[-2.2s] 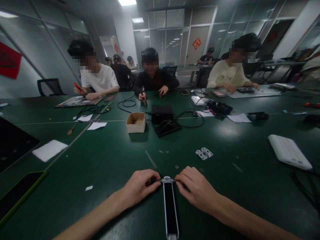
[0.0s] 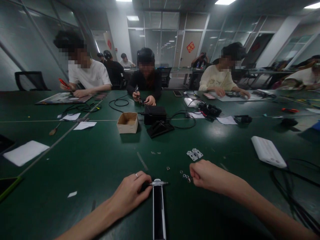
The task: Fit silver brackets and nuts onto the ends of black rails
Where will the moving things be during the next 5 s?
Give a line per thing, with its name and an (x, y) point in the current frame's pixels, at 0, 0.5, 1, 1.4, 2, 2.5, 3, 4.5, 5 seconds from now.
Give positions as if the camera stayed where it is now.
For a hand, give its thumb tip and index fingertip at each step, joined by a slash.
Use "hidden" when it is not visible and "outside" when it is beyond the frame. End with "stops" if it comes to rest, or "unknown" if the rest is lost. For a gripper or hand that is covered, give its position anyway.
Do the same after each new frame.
right hand: (199, 180)/(195, 182) (200, 178)/(197, 180) (200, 178)/(199, 181) (198, 179)/(199, 183) (179, 190)/(178, 193) (172, 199)/(170, 204) (172, 198)/(170, 202) (171, 185)/(167, 184) (169, 185)/(166, 186)

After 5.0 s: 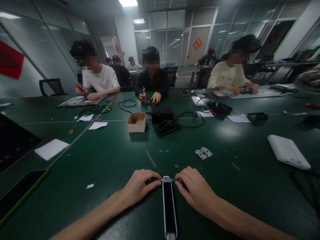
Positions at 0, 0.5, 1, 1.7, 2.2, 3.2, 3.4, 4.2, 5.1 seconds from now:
small silver nut: hidden hidden hidden hidden (200, 180) (175, 181) (170, 179) (173, 180) (173, 182)
left hand: (160, 183)/(162, 181) (158, 186)/(161, 179) (158, 188)/(160, 178) (158, 186)/(159, 176) (158, 189)/(157, 181) (156, 192)/(157, 188) (156, 190)/(156, 188) (157, 186)/(157, 186) (157, 186)/(157, 185)
right hand: (178, 181)/(175, 182) (203, 166)/(198, 165) (205, 177)/(200, 173) (200, 184)/(201, 181) (203, 184)/(201, 184) (183, 183)/(177, 180) (175, 179)/(170, 178) (178, 180)/(172, 178) (177, 186)/(172, 180)

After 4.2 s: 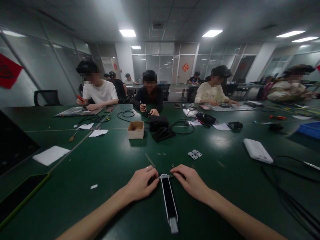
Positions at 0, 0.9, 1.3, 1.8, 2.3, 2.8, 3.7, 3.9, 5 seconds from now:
right hand: (175, 173)/(170, 173) (175, 178)/(170, 175) (172, 179)/(168, 175) (172, 179)/(170, 176) (173, 178)/(170, 177) (172, 179)/(169, 177) (193, 162)/(188, 160) (196, 166)/(192, 166) (194, 173)/(192, 173)

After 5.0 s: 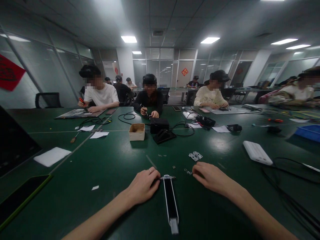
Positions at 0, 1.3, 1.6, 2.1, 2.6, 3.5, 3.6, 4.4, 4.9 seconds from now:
left hand: (158, 181)/(160, 181) (156, 180)/(158, 174) (170, 203)/(169, 201) (171, 205)/(170, 206) (157, 176)/(159, 174) (160, 180)/(163, 179) (160, 180)/(162, 178) (160, 182)/(162, 180) (160, 182)/(161, 181)
right hand: (195, 174)/(193, 175) (186, 180)/(184, 183) (176, 203)/(175, 211) (176, 206)/(175, 213) (181, 178)/(178, 177) (176, 179)/(174, 179) stops

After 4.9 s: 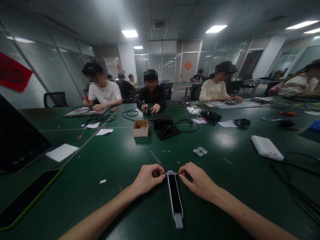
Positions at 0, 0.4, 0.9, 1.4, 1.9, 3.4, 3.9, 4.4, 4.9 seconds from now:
right hand: (182, 174)/(179, 174) (202, 155)/(199, 154) (197, 165)/(189, 164) (197, 165)/(196, 166) (195, 162)/(195, 164) (185, 174)/(180, 173) (182, 174)/(179, 175) stops

